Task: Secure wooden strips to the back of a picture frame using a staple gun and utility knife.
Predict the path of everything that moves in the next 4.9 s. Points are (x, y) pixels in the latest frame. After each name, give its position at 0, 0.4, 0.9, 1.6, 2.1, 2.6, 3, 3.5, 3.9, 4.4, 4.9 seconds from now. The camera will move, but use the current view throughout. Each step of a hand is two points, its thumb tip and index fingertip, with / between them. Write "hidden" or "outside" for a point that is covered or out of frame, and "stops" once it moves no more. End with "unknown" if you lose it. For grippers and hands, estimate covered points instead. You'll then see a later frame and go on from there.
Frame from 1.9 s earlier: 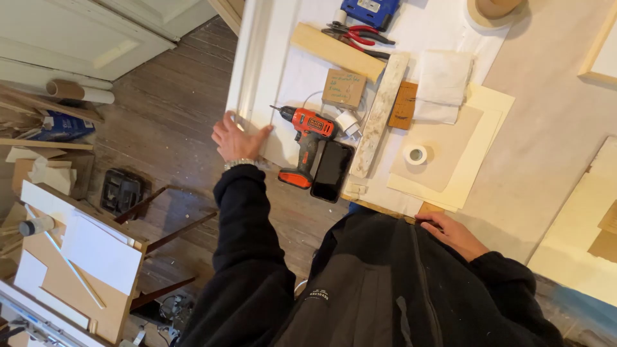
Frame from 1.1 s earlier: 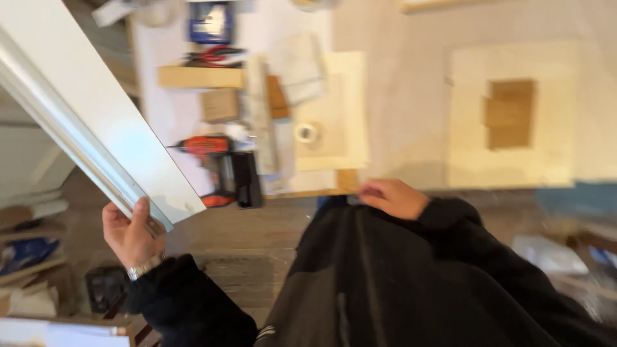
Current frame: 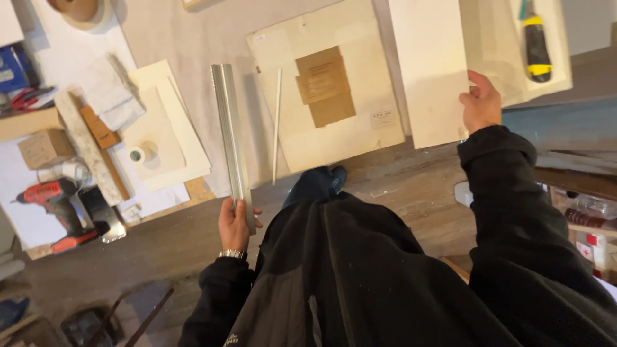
long metal straightedge: (232, 145) (228, 129) (218, 125) (218, 125) (218, 125) (205, 126) (199, 129) (392, 64) (435, 65) (467, 54) (485, 36)
thin white strip: (277, 125) (277, 125) (271, 111) (242, 126) stops
left hand: (242, 198)/(246, 198) (243, 189)/(229, 181) (283, 159)/(277, 142) (293, 147)/(282, 130) (300, 152)/(293, 131) (220, 171)/(193, 160) (206, 165)/(199, 172) (372, 99)/(363, 84) (422, 111)/(413, 102) (432, 74)/(457, 49) (460, 70)/(450, 55)
right hand: (463, 96)/(467, 74) (398, 111)/(401, 99) (392, 118)/(411, 99) (404, 107)/(407, 102) (417, 109)/(419, 100) (453, 125)/(458, 114) (454, 121)/(457, 113) (403, 157)/(399, 145) (426, 166)/(420, 170) (451, 154)/(443, 153) (457, 149)/(445, 138)

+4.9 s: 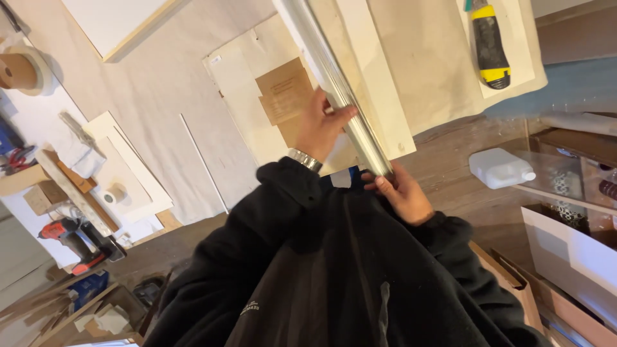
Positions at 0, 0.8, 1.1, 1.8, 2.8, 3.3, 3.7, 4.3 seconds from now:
long metal straightedge: (337, 92) (341, 89) (345, 89) (345, 92) (355, 88) (356, 91) (348, 87) (348, 87)
left hand: (356, 107)/(347, 89) (337, 59)/(318, 16) (340, 57)/(322, 16) (339, 56)/(323, 19) (342, 64)/(325, 24) (347, 72)/(327, 27) (361, 104)/(327, 32) (360, 108)/(327, 29)
right hand: (380, 181)/(375, 165) (382, 168)/(374, 171) (378, 165)/(368, 171) (377, 164)/(368, 172) (381, 162)/(371, 169) (381, 162)/(370, 171) (375, 160)/(369, 168) (465, 75)/(498, 40)

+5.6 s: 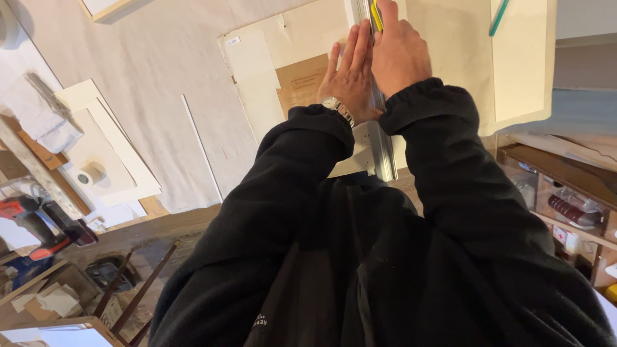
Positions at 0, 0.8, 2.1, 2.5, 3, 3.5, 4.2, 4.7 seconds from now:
long metal straightedge: (375, 94) (380, 97) (380, 103) (387, 104) (379, 94) (378, 89) (381, 94) (381, 94)
yellow and black utility knife: (378, 21) (396, 39) (444, 188) (479, 217) (440, 52) (395, 7) (404, 24) (427, 140)
right hand: (378, 33)/(383, 1) (385, 63)/(389, 26) (418, 205)/(416, 176) (444, 225)/(448, 197) (398, 52)/(407, 24) (381, 27)/outside (389, 43)/(389, 4) (415, 165)/(406, 134)

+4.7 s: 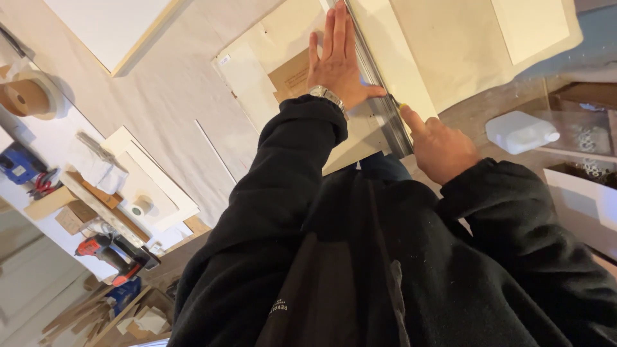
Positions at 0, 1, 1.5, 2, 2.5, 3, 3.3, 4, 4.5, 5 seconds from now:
long metal straightedge: (372, 75) (377, 80) (376, 82) (371, 79) (360, 78) (359, 78) (363, 79) (365, 78) (368, 79) (367, 87)
yellow and black utility knife: (405, 111) (423, 158) (405, 102) (396, 93) (349, 3) (342, 1) (349, 8) (409, 141) (457, 141) (477, 59)
left hand: (387, 92)/(343, 13) (383, 94)/(344, 14) (384, 98)/(345, 16) (383, 96)/(344, 15) (376, 97)/(342, 16) (378, 92)/(341, 16) (380, 102)/(341, 19) (378, 89)/(338, 13) (376, 85)/(338, 13) (334, 113)/(299, 65)
right hand: (423, 141)/(408, 110) (438, 189)/(427, 156) (409, 122)/(410, 90) (400, 114)/(402, 81) (351, 15)/outside (345, 14)/outside (356, 24)/(356, 10) (422, 175)/(412, 144) (446, 176)/(446, 144) (468, 79)/(496, 43)

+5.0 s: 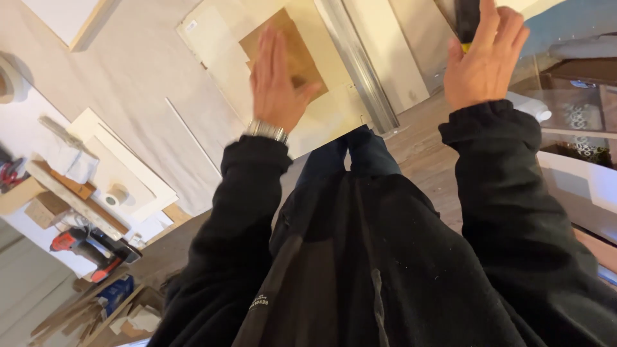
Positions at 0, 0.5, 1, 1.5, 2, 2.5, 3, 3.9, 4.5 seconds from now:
long metal straightedge: (355, 58) (355, 58) (343, 18) outside outside stops
yellow and black utility knife: (467, 21) (471, 38) stops
left hand: (319, 88)/(279, 34) (263, 134)/(229, 103) (258, 141)/(225, 111) (270, 148)/(230, 111) (274, 147)/(230, 110) (271, 146)/(228, 109) stops
right hand: (457, 44)/outside (379, 117)/(407, 87) (410, 97)/(431, 88) outside (222, 88)/(199, 44) (207, 42)/(210, 21) (190, 28)/(199, 33) (193, 26)/(195, 29) (191, 26)/(195, 29)

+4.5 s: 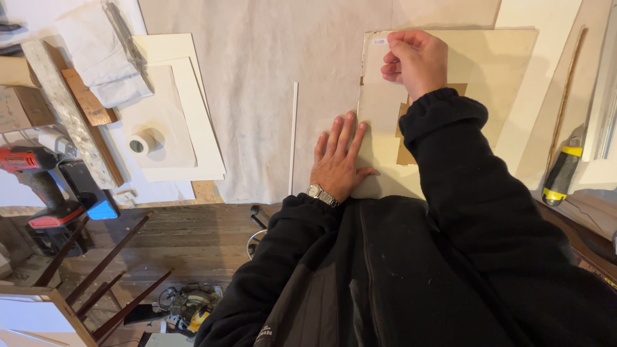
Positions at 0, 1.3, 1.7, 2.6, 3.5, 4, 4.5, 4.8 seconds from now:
small white sticker: (380, 41) (378, 41) (381, 40) (379, 40) (383, 40) (435, 96) (413, 97) (412, 95)
left hand: (376, 175)/(362, 123) (375, 175)/(361, 123) (376, 174)/(361, 123) (376, 175)/(362, 123) (376, 175)/(363, 122) (376, 172)/(363, 123) (378, 171)/(362, 123) (384, 161)/(380, 117)
right hand: (395, 40)/(389, 43) (394, 38)/(388, 43) (402, 45)/(392, 43) (388, 40)/(386, 49) (387, 42)/(390, 48) (443, 99)/(442, 102) (421, 97)/(423, 103) (420, 96)/(423, 101)

